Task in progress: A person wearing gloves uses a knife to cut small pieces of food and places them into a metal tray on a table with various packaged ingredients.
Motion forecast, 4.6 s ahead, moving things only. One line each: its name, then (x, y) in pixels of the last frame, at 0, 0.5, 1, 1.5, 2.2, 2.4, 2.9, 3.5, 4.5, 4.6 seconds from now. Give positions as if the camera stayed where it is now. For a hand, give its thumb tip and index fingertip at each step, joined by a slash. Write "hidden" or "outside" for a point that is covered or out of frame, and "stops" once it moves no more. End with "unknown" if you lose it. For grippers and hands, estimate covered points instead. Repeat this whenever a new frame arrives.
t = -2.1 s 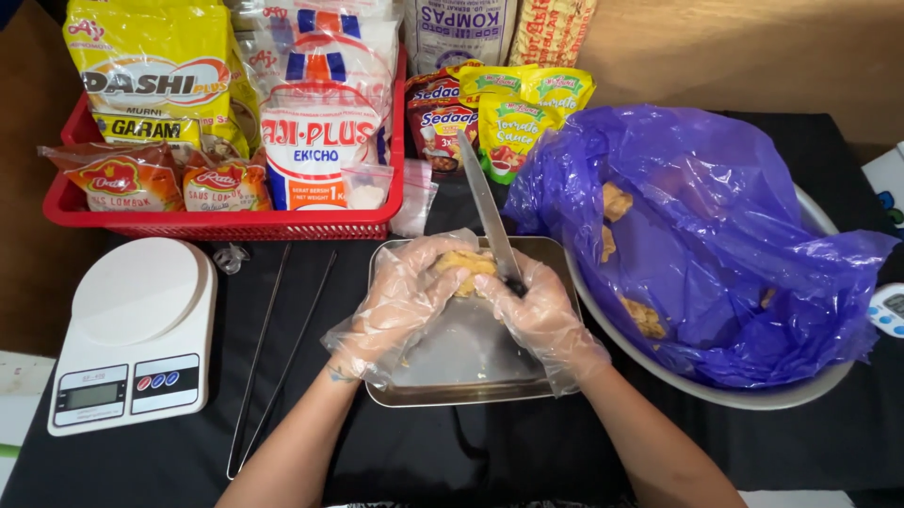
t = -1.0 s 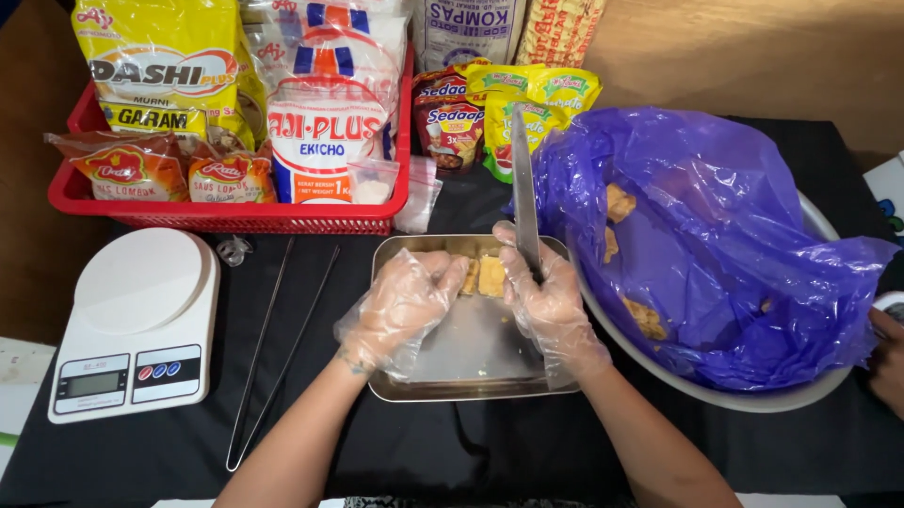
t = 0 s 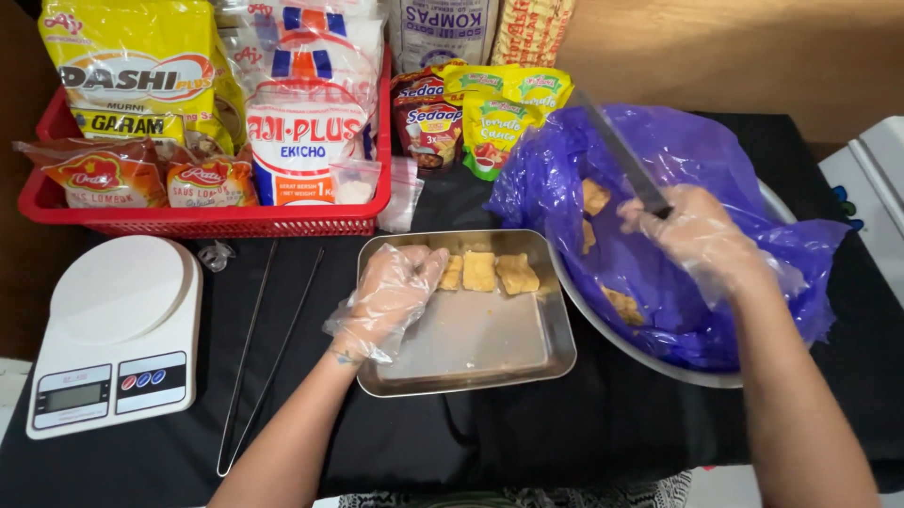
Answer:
black-handled kitchen knife: (636, 172) (672, 153) (673, 160) (679, 176) (651, 171) (570, 180) (528, 218) (519, 219) (604, 216) (607, 217)
fried tofu piece: hidden hidden hidden hidden (603, 241) (507, 254) (458, 250) (455, 258) (469, 318) (469, 317)
left hand: (440, 252)/(410, 285) (440, 253)/(415, 286) (441, 253)/(418, 286) (442, 253)/(417, 287) (450, 259)/(424, 277) (462, 279)/(460, 245) (454, 255)/(451, 232) (471, 273)/(467, 225) (471, 314)/(474, 284) (481, 310)/(479, 279)
right hand: (627, 213)/(622, 223) (655, 170)/(665, 148) (658, 196)/(681, 185) (662, 207)/(684, 212) (621, 236)/(603, 215) (523, 249)/(529, 217) (475, 249)/(481, 228) (483, 246)/(485, 207) (597, 225)/(515, 208) (595, 227)/(515, 208)

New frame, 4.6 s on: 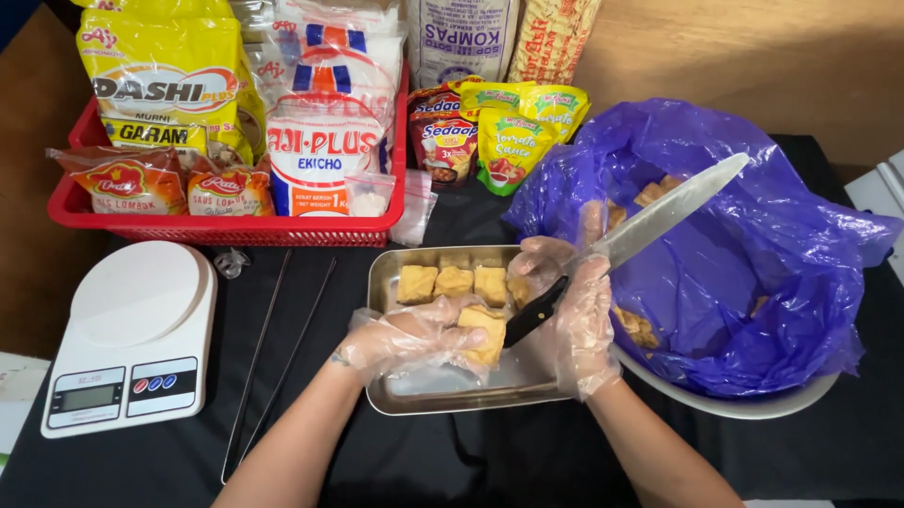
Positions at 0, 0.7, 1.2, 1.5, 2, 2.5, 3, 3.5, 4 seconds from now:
black-handled kitchen knife: (624, 241) (527, 206) (445, 240) (437, 240) (461, 225) (441, 233) (461, 219) (432, 269) (421, 252)
fried tofu piece: (480, 336) (445, 257) (377, 218) (368, 216) (434, 248) (415, 247) (450, 267) (406, 239) (413, 249)
left hand: (493, 330)/(491, 297) (451, 257)/(447, 225) (377, 210)/(357, 183) (366, 213)/(345, 182) (452, 253)/(431, 210) (422, 235)/(412, 204) (470, 264)/(462, 244) (401, 232)/(406, 202) (452, 264)/(430, 229)
right hand: (612, 251)/(530, 229) (520, 269)/(528, 230) (475, 298)/(470, 246) (470, 304)/(465, 252) (485, 296)/(475, 253) (477, 301)/(457, 267) (466, 316)/(460, 261) (456, 320)/(444, 263) (466, 325)/(463, 273)

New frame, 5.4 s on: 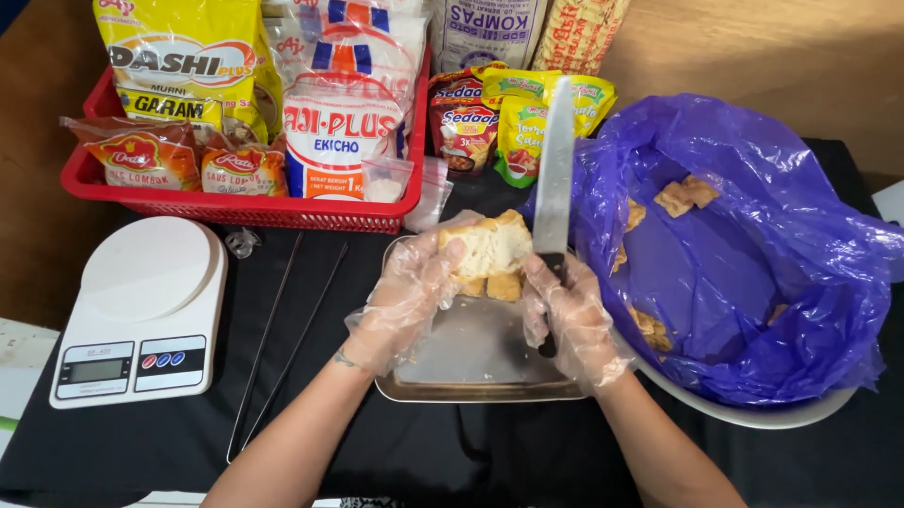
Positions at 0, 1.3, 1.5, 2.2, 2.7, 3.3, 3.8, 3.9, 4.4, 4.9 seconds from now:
black-handled kitchen knife: (552, 214) (565, 214) (564, 214) (565, 214) (542, 224) (571, 216) (582, 214) stops
fried tofu piece: (487, 248) (489, 251) (488, 251) (489, 251) (483, 264) (464, 259) (442, 313) (442, 313) (432, 320) (432, 320)
left hand: (469, 233)/(478, 213) (470, 233)/(470, 235) (470, 232)/(471, 233) (471, 231)/(470, 233) (479, 236)/(476, 237) (484, 253)/(483, 229) (445, 308)/(444, 294) (444, 306)/(444, 294) (460, 283)/(439, 288) (478, 286)/(452, 299)
right hand: (530, 251)/(529, 280) (530, 257)/(525, 260) (529, 258)/(525, 257) (530, 257)/(527, 258) (513, 270)/(518, 294) (532, 259)/(521, 260) (543, 252)/(531, 240) stops

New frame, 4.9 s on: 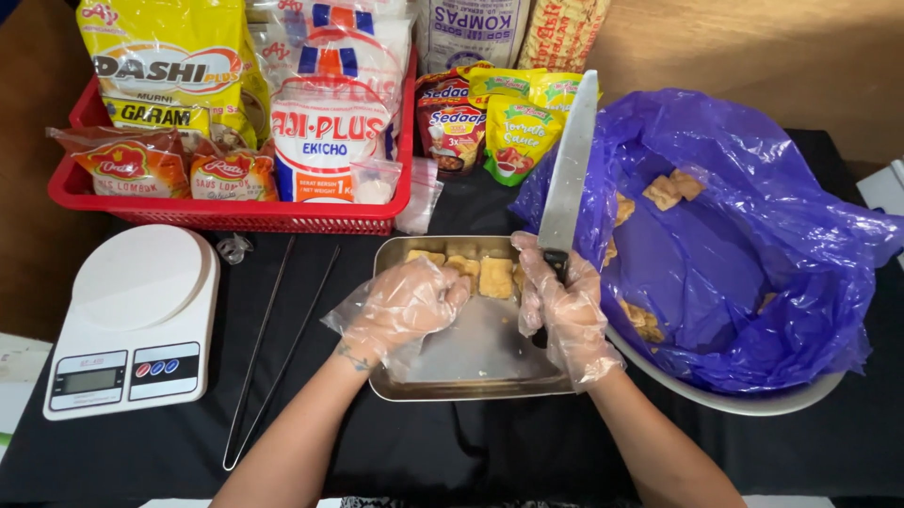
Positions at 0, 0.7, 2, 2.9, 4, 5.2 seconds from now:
black-handled kitchen knife: (561, 212) (686, 162) (720, 144) (543, 221) (454, 253) (455, 256)
fried tofu piece: (623, 209) (623, 209) (649, 197) (472, 262) (380, 215) (414, 242)
left hand: (466, 283)/(441, 297) (470, 287)/(443, 301) (473, 280)/(451, 291) (482, 276)/(477, 232) (382, 212)/(374, 176) (445, 224)/(425, 186)
right hand: (524, 250)/(515, 239) (629, 210)/(641, 210) (638, 209)/(663, 197) (482, 264)/(491, 229) (479, 309)/(483, 252) (492, 290)/(495, 238)

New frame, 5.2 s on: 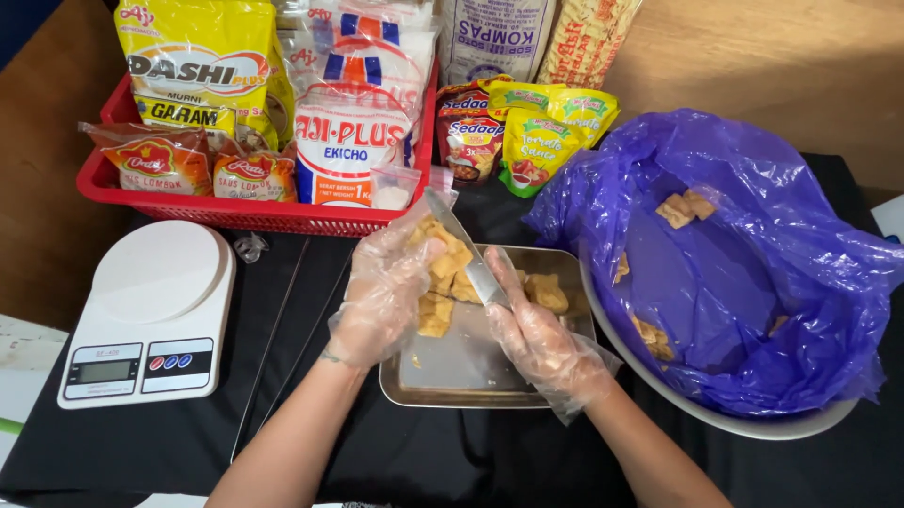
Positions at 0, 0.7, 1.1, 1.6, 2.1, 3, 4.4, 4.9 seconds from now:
black-handled kitchen knife: (475, 264) (480, 256) (494, 240) (480, 255) (478, 258) (492, 244) (492, 240) (480, 241)
fried tofu piece: (441, 248) (473, 280) (474, 262) (448, 249) (456, 257) (489, 284) (479, 269) (479, 268)
left hand: (471, 232)/(452, 194) (495, 281)/(486, 255) (477, 256)/(469, 223) (454, 219)/(452, 207) (477, 232)/(467, 219) (506, 279)/(501, 250) (499, 273)/(493, 253) (498, 271)/(490, 240)
right hand: (509, 300)/(515, 248) (506, 296)/(494, 262) (496, 288)/(500, 247) (498, 302)/(503, 259) (496, 303)/(501, 259) (495, 294)/(501, 248) (491, 302)/(485, 259) (507, 302)/(502, 251)

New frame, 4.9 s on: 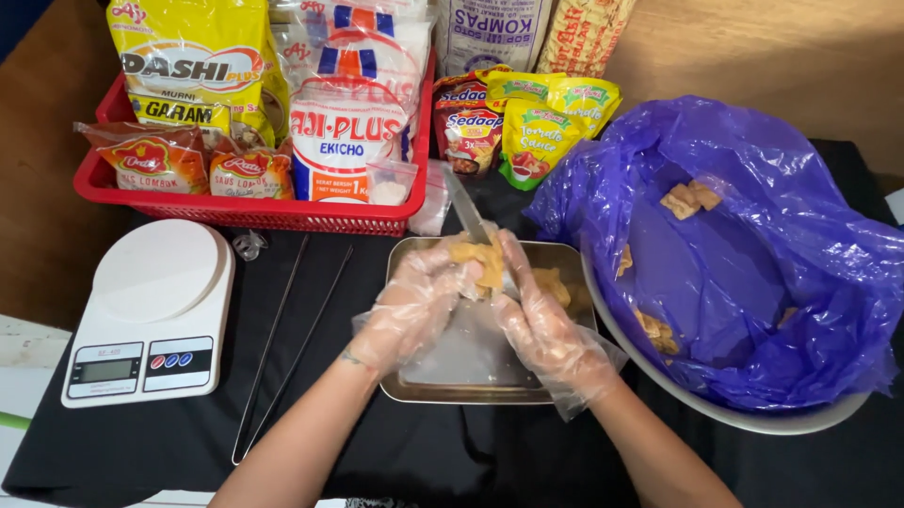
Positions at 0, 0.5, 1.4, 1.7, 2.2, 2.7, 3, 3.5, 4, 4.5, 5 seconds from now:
black-handled kitchen knife: (479, 237) (495, 257) (475, 250) (482, 249) (496, 254) (523, 242) (525, 239) (542, 234) (556, 241) (585, 239) (588, 236)
fried tofu piece: (477, 264) (477, 251) (486, 264) (492, 269) (488, 265) (493, 261) (490, 260) (492, 257) (499, 262) (512, 249) (510, 252)
left hand: (496, 267)/(489, 235) (488, 266)/(473, 216) (509, 291)/(490, 249) (509, 301)/(493, 257) (509, 284)/(498, 249) (492, 280)/(489, 257) (496, 275)/(496, 252) (500, 280)/(493, 232) (491, 277)/(497, 241) (483, 269)/(478, 244) (486, 269)/(480, 243)
right hand: (507, 298)/(502, 247) (499, 296)/(499, 237) (499, 305)/(499, 251) (501, 300)/(504, 251) (504, 298)/(509, 251) (518, 292)/(513, 277) (518, 286)/(515, 274) (506, 265)/(524, 249) (528, 271)/(525, 291) (544, 297)/(550, 265) (525, 261)/(533, 257)

